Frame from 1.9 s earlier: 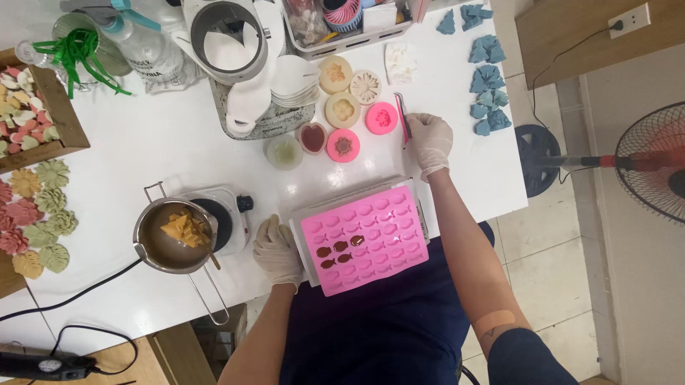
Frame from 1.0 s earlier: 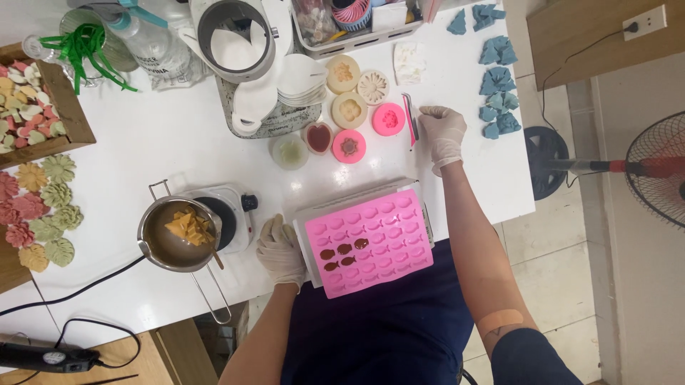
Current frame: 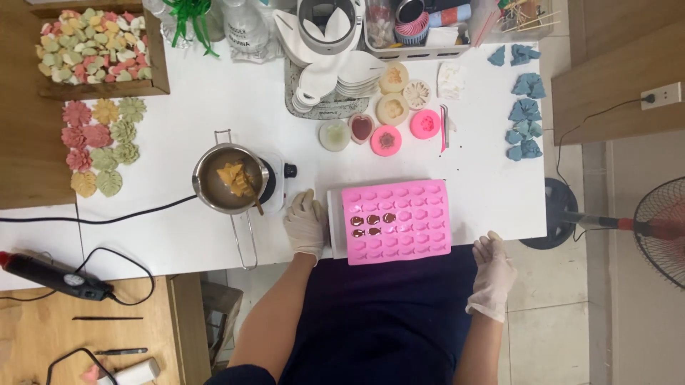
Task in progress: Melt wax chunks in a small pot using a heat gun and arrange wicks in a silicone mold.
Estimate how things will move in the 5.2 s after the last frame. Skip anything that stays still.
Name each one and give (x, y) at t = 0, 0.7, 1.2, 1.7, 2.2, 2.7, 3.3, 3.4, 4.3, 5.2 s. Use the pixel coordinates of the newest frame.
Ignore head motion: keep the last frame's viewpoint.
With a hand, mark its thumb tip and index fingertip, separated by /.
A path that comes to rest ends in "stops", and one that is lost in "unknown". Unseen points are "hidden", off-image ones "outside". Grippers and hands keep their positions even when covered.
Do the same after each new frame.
small steel melting pot with wire handle: (230, 179) (230, 179) (230, 179) (237, 193) (236, 194) (245, 187) stops
small metal stirring spoon: (257, 203) (257, 203) (257, 203) (252, 203) (237, 205) (265, 193) (247, 192) (244, 192) (261, 194) (245, 181)
left hand: (316, 204)/(310, 190) (307, 280)/(306, 271) (238, 229)/(267, 225) (249, 230)/(280, 232) (249, 231)/(279, 233) (255, 226)/(284, 231) (253, 228)/(282, 237) stops
right hand: (497, 241)/(490, 234) (497, 220)/(486, 213) (280, 273)/(275, 234) (257, 200)/(255, 189) (257, 194)/(253, 190) (277, 184)/(276, 180) (266, 190)/(260, 184) (263, 190)/(254, 183) (277, 178)/(278, 176) (262, 174)/(261, 169)

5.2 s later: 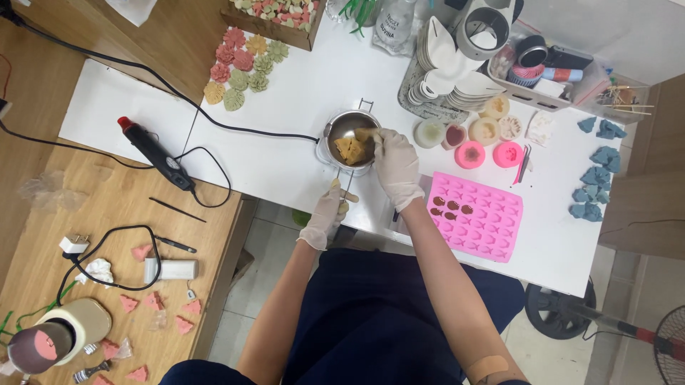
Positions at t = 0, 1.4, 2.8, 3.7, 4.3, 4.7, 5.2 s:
small metal stirring spoon: (366, 133) (378, 144) (356, 130) (353, 116) (360, 126) stops
right hand: (379, 134)/(377, 130) (382, 147)/(381, 144) (368, 141)/(367, 135) (365, 108)/(360, 115) (369, 121)/(371, 119) (368, 118)/(368, 122) (379, 122)/(375, 127)

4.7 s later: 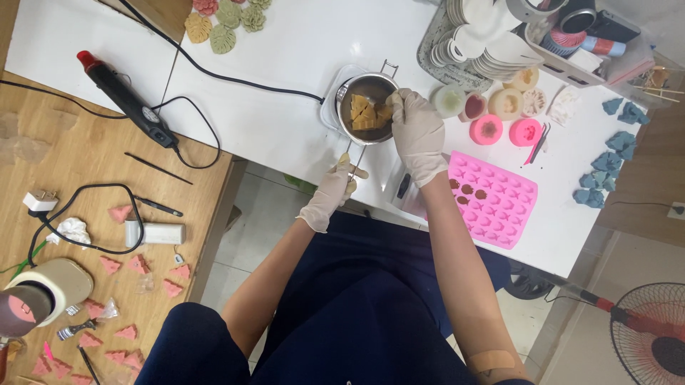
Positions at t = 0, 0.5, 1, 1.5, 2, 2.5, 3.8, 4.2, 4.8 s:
small metal stirring spoon: (385, 106) (389, 111) (380, 126) (386, 105) (382, 105) (384, 104) (387, 113) (393, 103) (394, 106)
right hand: (395, 97)/(393, 101) (408, 106)/(402, 110) (391, 127)/(387, 125) (406, 99)/(395, 100) (395, 90)/(395, 98) (414, 102)/(401, 106) (422, 110)/(408, 115) (407, 96)/(401, 91) (413, 93)/(402, 98)

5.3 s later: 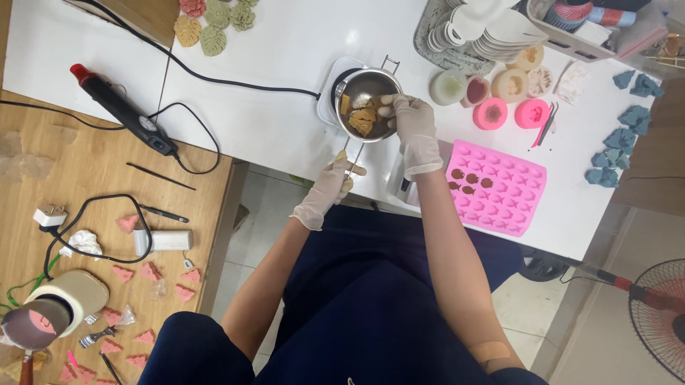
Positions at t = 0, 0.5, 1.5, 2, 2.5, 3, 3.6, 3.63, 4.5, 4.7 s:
small metal stirring spoon: (380, 104) (388, 101) (375, 88) (363, 92) (368, 91) (370, 86) (374, 98) (375, 98) (386, 94) (388, 95)
right hand: (397, 96)/(387, 101) (420, 101)/(406, 101) (381, 89)/(375, 87) (367, 92)/(363, 91) (373, 95)/(369, 93) (375, 87)/(373, 85) (382, 98)/(376, 97) (383, 96)/(378, 95) (413, 80)/(397, 88) (409, 81)/(393, 89)

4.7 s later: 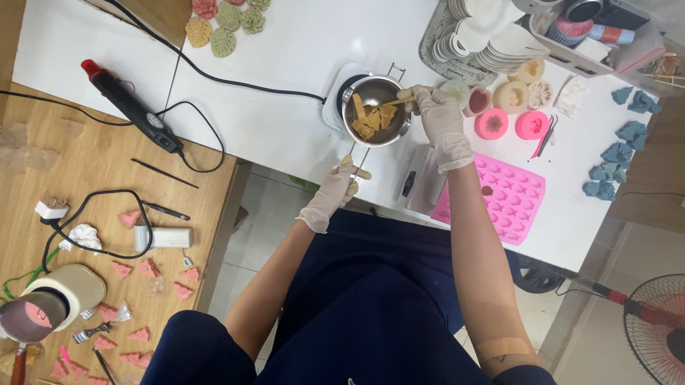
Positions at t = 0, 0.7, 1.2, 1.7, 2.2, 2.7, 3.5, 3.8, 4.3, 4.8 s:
small steel melting pot with wire handle: (377, 110) (373, 111) (373, 111) (372, 111) (375, 111) (375, 111) (374, 110) (368, 104) (370, 105) (366, 101)
small metal stirring spoon: (396, 102) (397, 92) (392, 104) (389, 105) (385, 105) (384, 129) (405, 117) (403, 116) (401, 106) (402, 115)
left hand: (349, 158)/(369, 179) (348, 156)/(368, 178) (349, 158)/(368, 178) (349, 158)/(367, 179) (350, 158)/(369, 179) (349, 158)/(369, 179) (347, 154)/(363, 174) (341, 148)/(357, 170) (342, 150)/(358, 169) (310, 152)/(320, 163)
right hand: (418, 89)/(401, 96) (410, 92)/(401, 91) (400, 101)/(395, 104) (398, 105)/(395, 103) (390, 106)/(389, 108) (394, 128)/(392, 135) (421, 127)/(417, 117) (420, 129)/(419, 115) (417, 116)/(411, 104) (430, 127)/(455, 101)

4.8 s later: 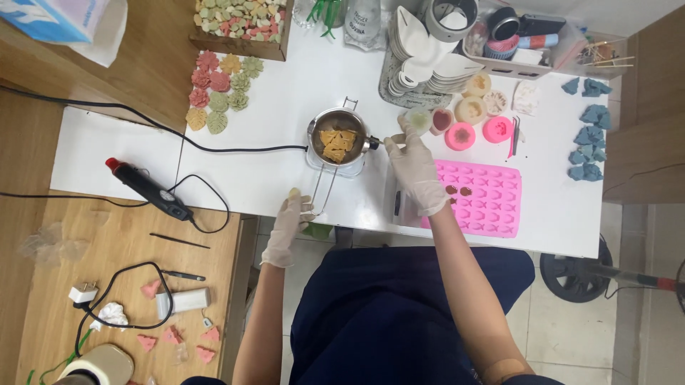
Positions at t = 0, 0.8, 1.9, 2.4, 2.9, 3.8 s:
left hand: (296, 192)/(310, 200) (352, 86)/(353, 83) (343, 76)/(344, 74) (356, 107)/(359, 102) (361, 110)/(358, 108) (336, 130)/(325, 132)
right hand: (388, 144)/(404, 118) (433, 193)/(430, 175) (456, 183)/(452, 168) (458, 170)/(458, 157) (458, 158)/(460, 149) (464, 182)/(462, 165)

